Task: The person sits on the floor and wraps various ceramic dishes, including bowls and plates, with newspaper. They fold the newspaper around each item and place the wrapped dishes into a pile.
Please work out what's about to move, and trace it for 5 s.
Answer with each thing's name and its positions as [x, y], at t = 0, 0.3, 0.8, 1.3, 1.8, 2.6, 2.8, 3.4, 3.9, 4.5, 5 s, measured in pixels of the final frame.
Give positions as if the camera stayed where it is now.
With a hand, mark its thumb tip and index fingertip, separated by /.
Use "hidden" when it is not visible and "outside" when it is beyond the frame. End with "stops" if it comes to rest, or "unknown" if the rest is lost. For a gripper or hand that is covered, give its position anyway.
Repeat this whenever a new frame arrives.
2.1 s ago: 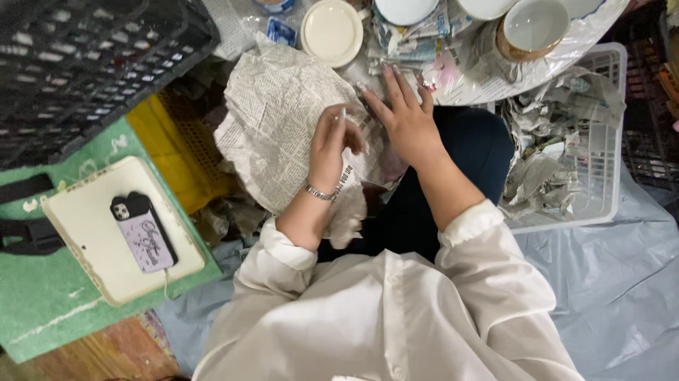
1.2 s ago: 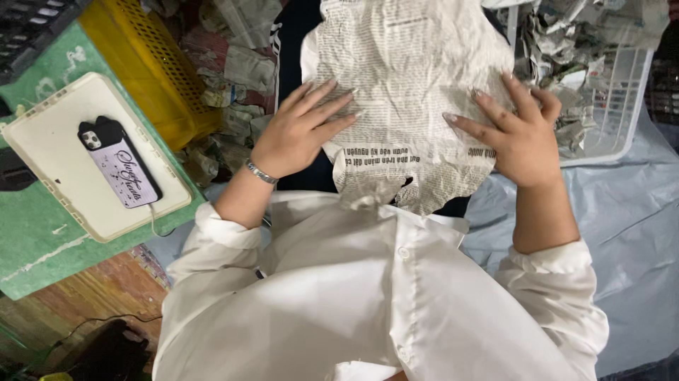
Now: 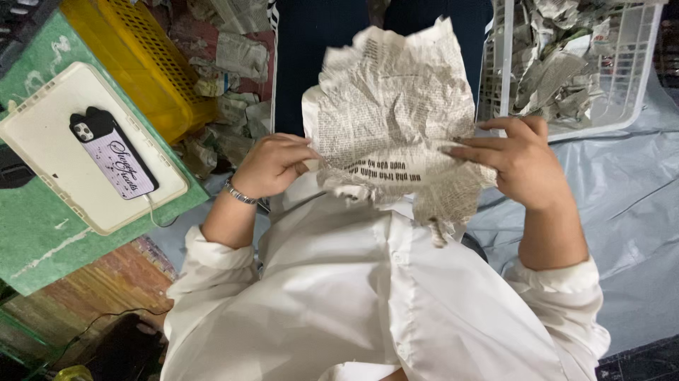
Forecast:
large newspaper sheet with dark advert: [395, 125] [392, 125] [390, 110] [400, 133] [391, 124] [381, 121] [379, 118] [410, 112] [437, 102] [408, 132] [415, 127]
left hand: [307, 167]/[320, 159] [313, 161]/[316, 165] [349, 148]/[337, 121] [366, 204]/[372, 130] [349, 189]/[353, 126] [323, 174]/[316, 112] [328, 156]/[305, 101] [408, 183]/[417, 119] [421, 164]/[453, 149] [361, 134]/[364, 109] [406, 161]/[429, 147]
right hand: [493, 165]/[456, 150] [465, 151]/[468, 155] [458, 112]/[469, 135] [472, 114]/[480, 109] [489, 113]/[502, 94] [423, 138]/[446, 92] [421, 136]/[445, 90] [438, 163]/[486, 122] [499, 126]/[502, 113] [449, 188]/[420, 175] [431, 197]/[431, 183]

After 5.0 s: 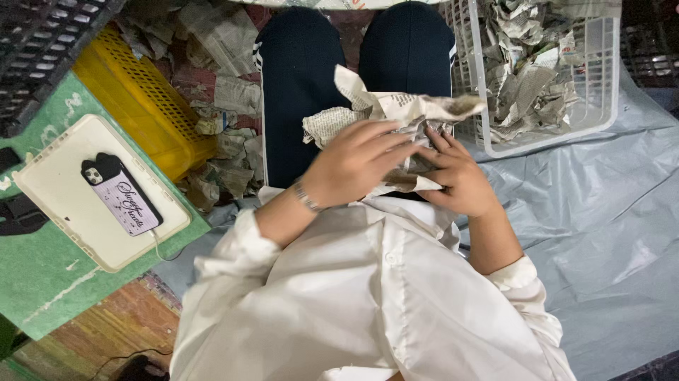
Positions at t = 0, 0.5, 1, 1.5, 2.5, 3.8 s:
large newspaper sheet with dark advert: [398, 127] [389, 148] [378, 133] [395, 126] [385, 131] [365, 118]
left hand: [391, 160]/[412, 143] [438, 110]/[416, 105] [403, 79]/[371, 78] [379, 173]/[367, 95] [347, 218]/[337, 171] [416, 144]/[413, 95]
right hand: [423, 195]/[421, 181] [421, 200]/[413, 183] [431, 182]/[414, 171] [445, 135]/[443, 138] [437, 130]/[437, 129] [419, 115]/[442, 83]

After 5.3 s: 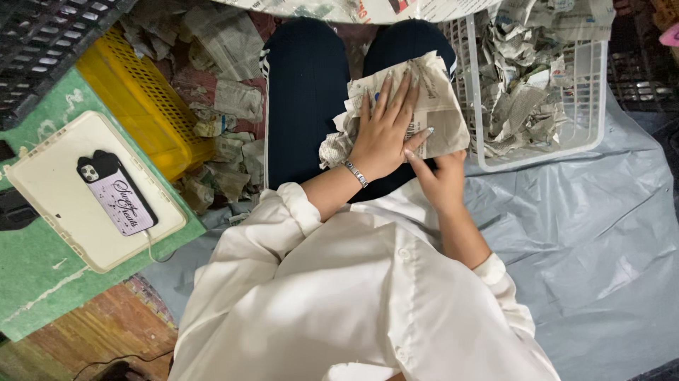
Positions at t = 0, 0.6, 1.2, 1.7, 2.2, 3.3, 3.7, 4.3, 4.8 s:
large newspaper sheet with dark advert: [408, 111] [389, 146] [401, 155] [399, 156] [395, 161] [406, 152] [398, 146] [409, 147] [413, 150]
left hand: [427, 134]/[413, 86] [411, 128]/[421, 97] [421, 161]/[430, 141] [407, 123]/[371, 77] [409, 141]/[408, 82] [404, 188]/[400, 172] [413, 183]/[431, 137] [401, 172]/[439, 151] [400, 174]/[416, 154]
right hand: [410, 163]/[420, 146] [423, 186]/[405, 182] [433, 198]/[407, 178] [447, 178]/[434, 157] [431, 138]/[432, 131] [444, 146]/[423, 136] [442, 161]/[432, 145] [417, 205]/[395, 198] [441, 173]/[436, 167]

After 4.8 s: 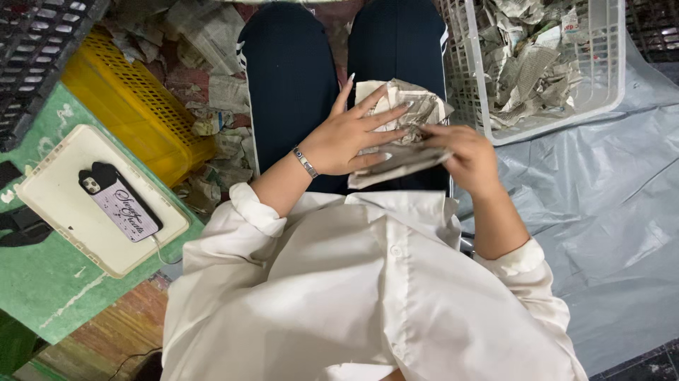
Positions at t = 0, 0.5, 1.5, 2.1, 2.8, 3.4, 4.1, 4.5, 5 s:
large newspaper sheet with dark advert: [401, 129] [406, 102] [413, 107] [409, 122] [424, 122] [461, 93] [418, 88] [418, 94] [415, 88]
left hand: [389, 158]/[406, 133] [378, 117]/[382, 113] [410, 129]/[416, 88] [409, 126]/[410, 88] [416, 129]/[380, 74] [404, 124]/[347, 75] [411, 107]/[410, 89] [412, 99]/[360, 44] [397, 115]/[383, 72]
right hand: [435, 150]/[428, 145] [439, 105]/[451, 114] [403, 130]/[407, 98] [422, 114]/[428, 82] [479, 120]/[460, 105] [488, 137]/[490, 132] [442, 93]/[453, 98] [434, 99]/[466, 85] [446, 93]/[482, 64]

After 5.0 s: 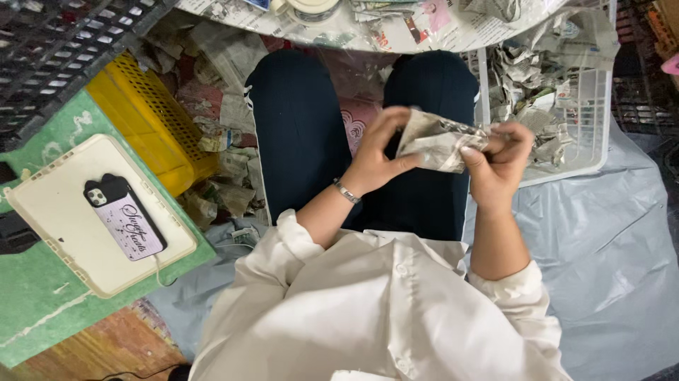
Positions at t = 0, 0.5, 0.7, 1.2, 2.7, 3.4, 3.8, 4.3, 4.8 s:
large newspaper sheet with dark advert: [443, 143] outside outside outside outside outside hidden hidden hidden
left hand: [420, 161]/[412, 123] outside outside outside outside outside outside outside outside
right hand: [464, 149]/[497, 130] outside outside outside outside outside outside outside outside

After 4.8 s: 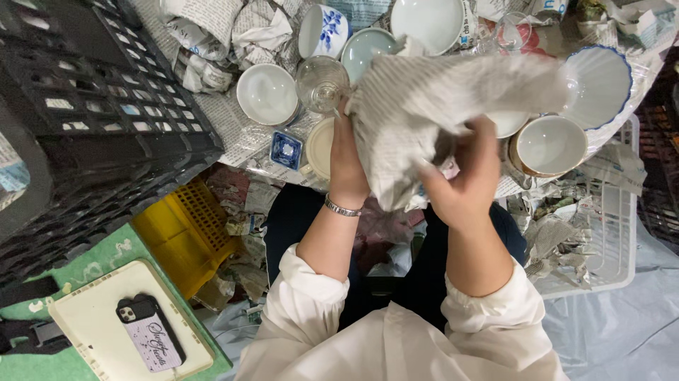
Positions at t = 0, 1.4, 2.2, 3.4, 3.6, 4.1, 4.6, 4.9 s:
crumpled newspaper piece with blue headline: [424, 116] [424, 153] [435, 287] [461, 293] [459, 283] [478, 280] [471, 280] [470, 269]
left hand: [351, 123]/[349, 93] [392, 154]/[388, 122] [400, 258]/[427, 248] [449, 280]/[457, 270] [451, 271]/[454, 250] [463, 268]/[475, 246] [465, 298]/[476, 252] [422, 275]/[448, 270]
right hand: [430, 158]/[455, 131] [524, 152]/[476, 157] [479, 317]/[465, 312] [464, 291]/[484, 275] [479, 279]/[487, 271] [495, 348]/[501, 333] [488, 293]/[491, 274] [500, 290]/[484, 271]

